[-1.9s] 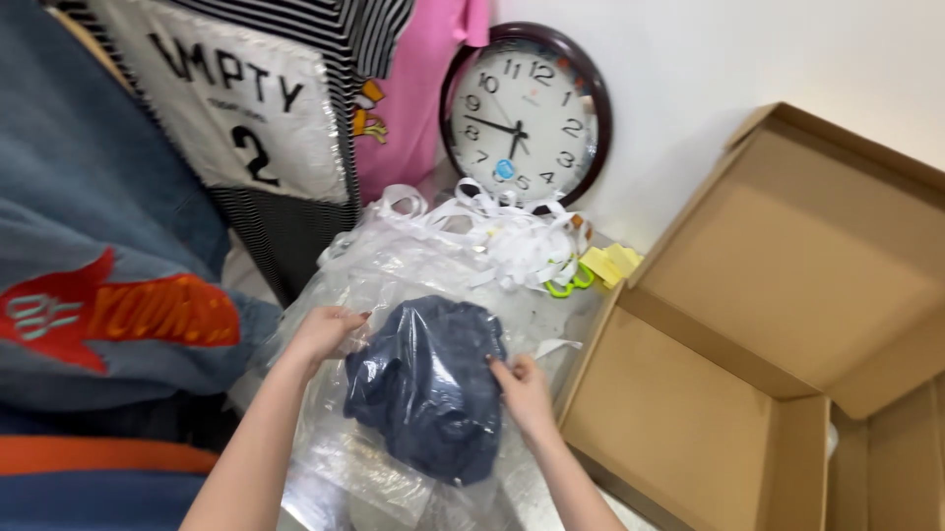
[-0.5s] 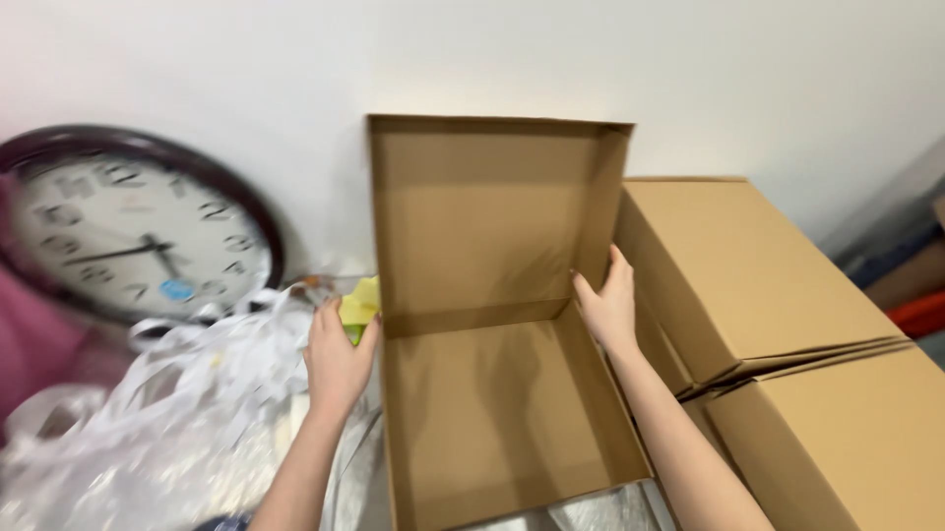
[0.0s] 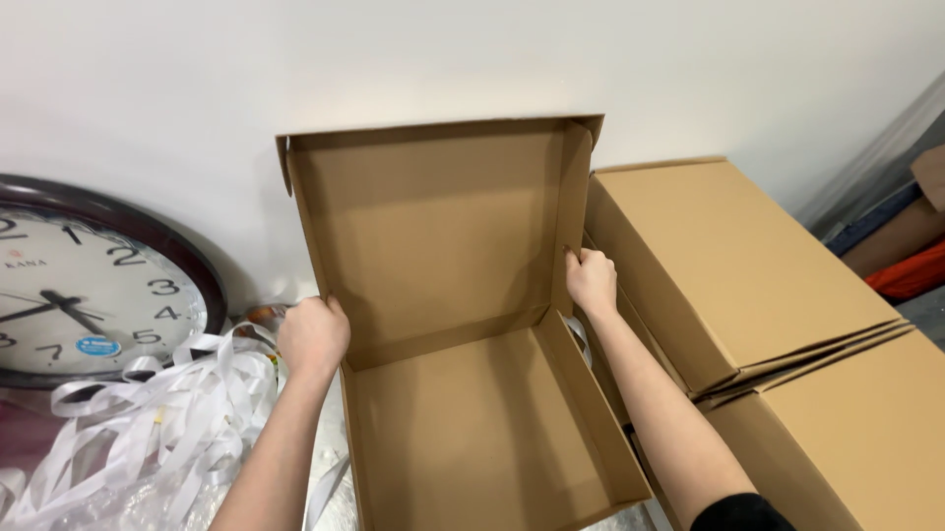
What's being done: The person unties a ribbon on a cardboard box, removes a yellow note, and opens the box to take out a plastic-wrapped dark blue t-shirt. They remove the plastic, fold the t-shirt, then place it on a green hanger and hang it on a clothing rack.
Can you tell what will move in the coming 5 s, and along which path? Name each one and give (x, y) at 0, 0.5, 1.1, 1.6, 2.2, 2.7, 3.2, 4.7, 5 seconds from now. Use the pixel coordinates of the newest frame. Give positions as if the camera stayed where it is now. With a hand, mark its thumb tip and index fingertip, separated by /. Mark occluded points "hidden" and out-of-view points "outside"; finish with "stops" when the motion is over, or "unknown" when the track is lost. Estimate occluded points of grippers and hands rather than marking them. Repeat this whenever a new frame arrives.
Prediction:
brown cardboard box: (461, 336) (498, 446) outside (494, 516) outside (512, 478) (506, 461) (453, 496) (446, 487)
left hand: (331, 299)/(325, 321) (348, 403)/(333, 392) outside outside outside (263, 451)/(256, 396) (264, 455)/(253, 383) (437, 528)/(421, 480) (378, 485)/(346, 447)
right hand: (567, 254)/(566, 270) (602, 362)/(601, 359) outside outside/(645, 530) (778, 467)/(715, 422) (718, 373)/(674, 335) (707, 337)/(673, 295) (440, 523)/(435, 472) (479, 438)/(496, 394)

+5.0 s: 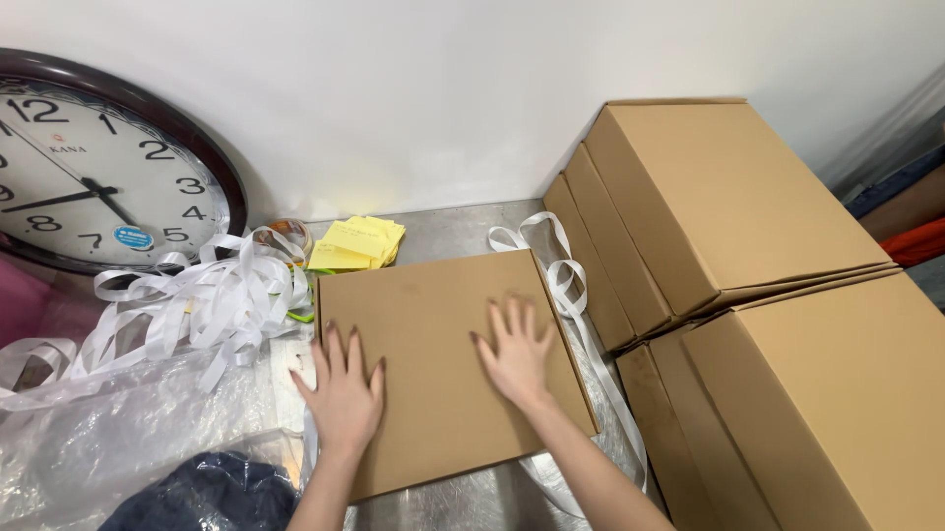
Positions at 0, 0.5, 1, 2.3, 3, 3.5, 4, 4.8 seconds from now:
brown cardboard box: (440, 366) (448, 380) (454, 385) outside outside hidden hidden hidden
left hand: (381, 363)/(354, 331) (356, 454)/(340, 438) (325, 486)/(285, 450) outside unknown
right hand: (472, 332)/(491, 298) (558, 393)/(569, 391) (610, 388)/(598, 366) outside outside outside unknown

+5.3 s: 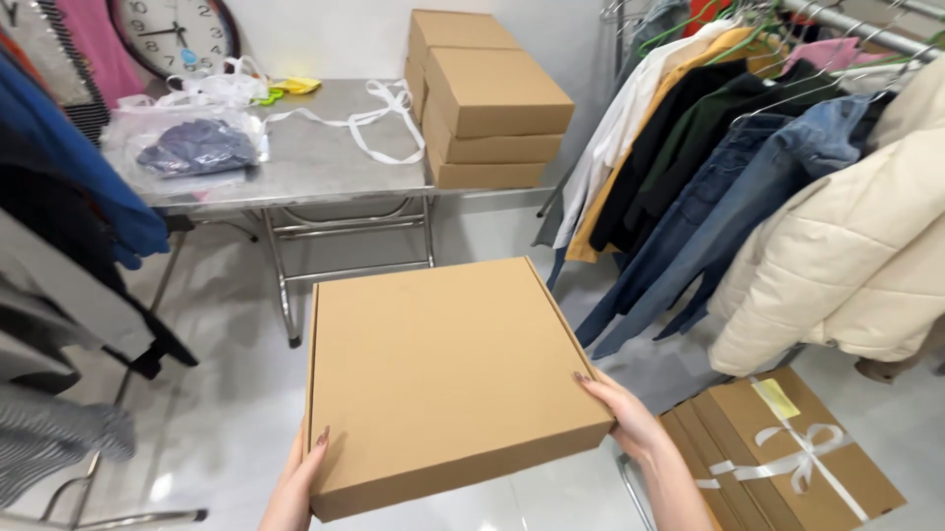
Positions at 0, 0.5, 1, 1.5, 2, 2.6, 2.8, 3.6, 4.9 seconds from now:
brown cardboard box: (447, 381) (537, 348) (588, 327) (590, 255) (564, 161) (523, 107) (506, 105) (501, 91) (499, 86)
left hand: (325, 432)/(323, 407) (468, 369)/(452, 349) (565, 333)/(542, 316) (543, 213)/(527, 200) (567, 137)/(517, 153) (549, 83)/(530, 89) (513, 63)/(498, 68) (469, 54)/(447, 51) (477, 62)/(470, 50)
right hand: (581, 378)/(572, 363) (686, 353)/(674, 342) (750, 305)/(728, 307) (737, 289)/(717, 290) (665, 190)/(658, 188) (571, 90)/(569, 99) (596, 94)/(596, 103) (556, 55)/(563, 64) (553, 62)/(554, 57)

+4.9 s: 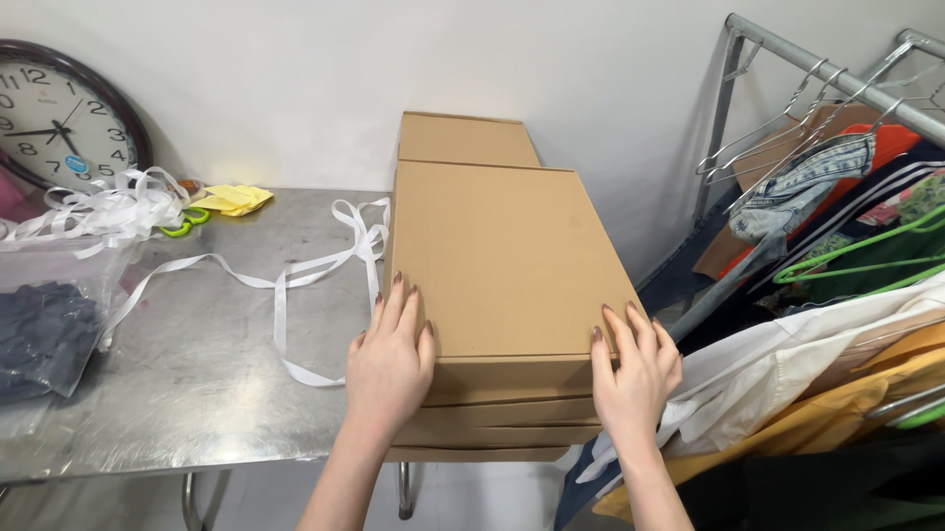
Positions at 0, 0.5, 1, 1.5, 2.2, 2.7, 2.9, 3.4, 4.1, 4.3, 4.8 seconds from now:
brown cardboard box: (505, 270) (504, 264) (509, 251) stops
left hand: (424, 332)/(416, 294) (424, 332)/(414, 297) (399, 409)/(362, 361) outside outside outside outside outside outside unknown
right hand: (599, 337)/(603, 315) (598, 339)/(609, 317) (587, 409)/(624, 366) outside outside outside outside outside unknown

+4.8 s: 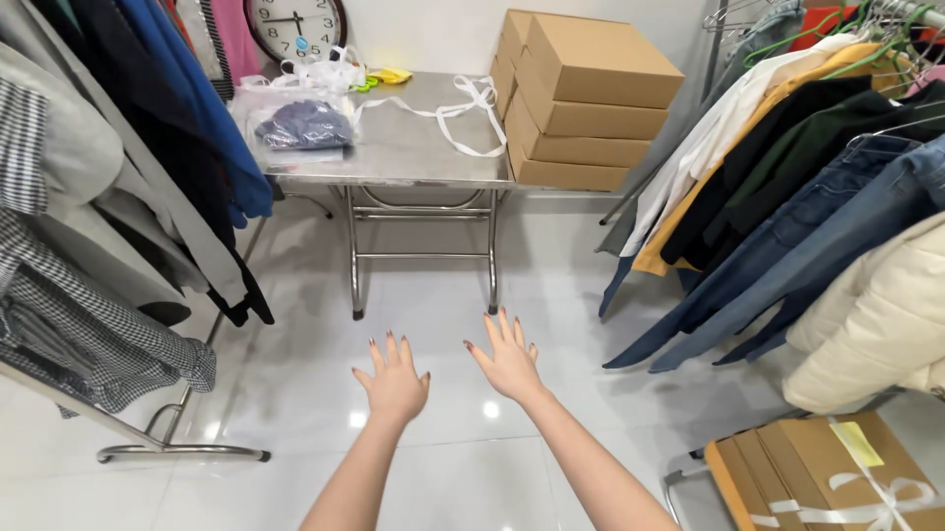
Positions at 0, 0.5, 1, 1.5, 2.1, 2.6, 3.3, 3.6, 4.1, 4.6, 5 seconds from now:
dark blue t-shirt: (304, 125) (304, 125) (304, 125) (304, 125) (304, 125) (312, 124) (318, 111) (336, 89) stops
clear plastic bag: (306, 125) (306, 125) (306, 125) (306, 125) (306, 125) (312, 126) (320, 116) (339, 98) stops
left hand: (426, 375)/(403, 342) (420, 295)/(400, 269) (402, 194)/(387, 173) (405, 141)/(392, 127) (361, 111)/(350, 105) (322, 134)/(294, 137) (307, 104)/(290, 117) (316, 81)/(311, 87) (372, 109)/(346, 76) (347, 97)/(345, 87) (342, 86)/(342, 82)
right hand: (469, 341)/(485, 318) (440, 262)/(456, 246) (420, 170)/(435, 160) (426, 122)/(437, 117) (383, 101)/(392, 101) (325, 88)/(328, 85) (333, 93)/(344, 85) (358, 77)/(372, 74) (355, 79)/(361, 80) (366, 82)/(363, 92) (361, 90)/(347, 107)

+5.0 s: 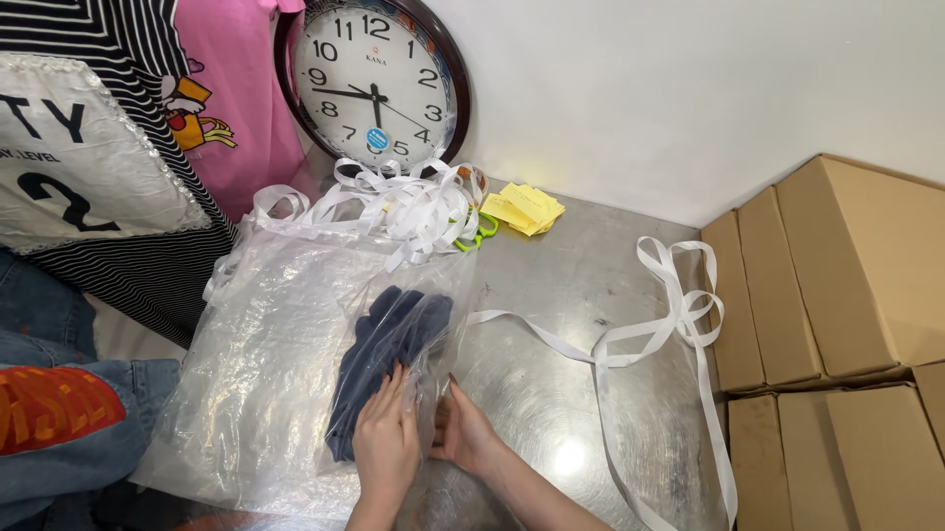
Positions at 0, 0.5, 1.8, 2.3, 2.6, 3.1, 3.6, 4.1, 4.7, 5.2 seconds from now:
dark blue t-shirt: (387, 369) (389, 368) (418, 383) (430, 385) (425, 380) (425, 380) (425, 380) (425, 380) (418, 386) (455, 396)
clear plastic bag: (403, 376) (420, 378) (475, 378) (485, 374) (498, 370) (494, 371) (479, 376) (475, 381) (468, 393) (472, 401)
left hand: (405, 401)/(410, 370) (414, 406)/(418, 373) (464, 455)/(453, 391) (515, 444)/(497, 391) (577, 361)/(553, 392) (545, 361)/(537, 377) (578, 377)/(566, 389) (451, 341)/(452, 340) (360, 352)/(360, 378) (342, 350)/(351, 365)
right hand: (450, 375)/(413, 396) (496, 372)/(486, 367) (590, 389)/(605, 368) (604, 388)/(607, 391) (586, 390)/(590, 396) (604, 400)/(581, 404) (558, 384)/(549, 389) (486, 363)/(475, 342) (434, 383)/(445, 377) (492, 390)/(482, 362)

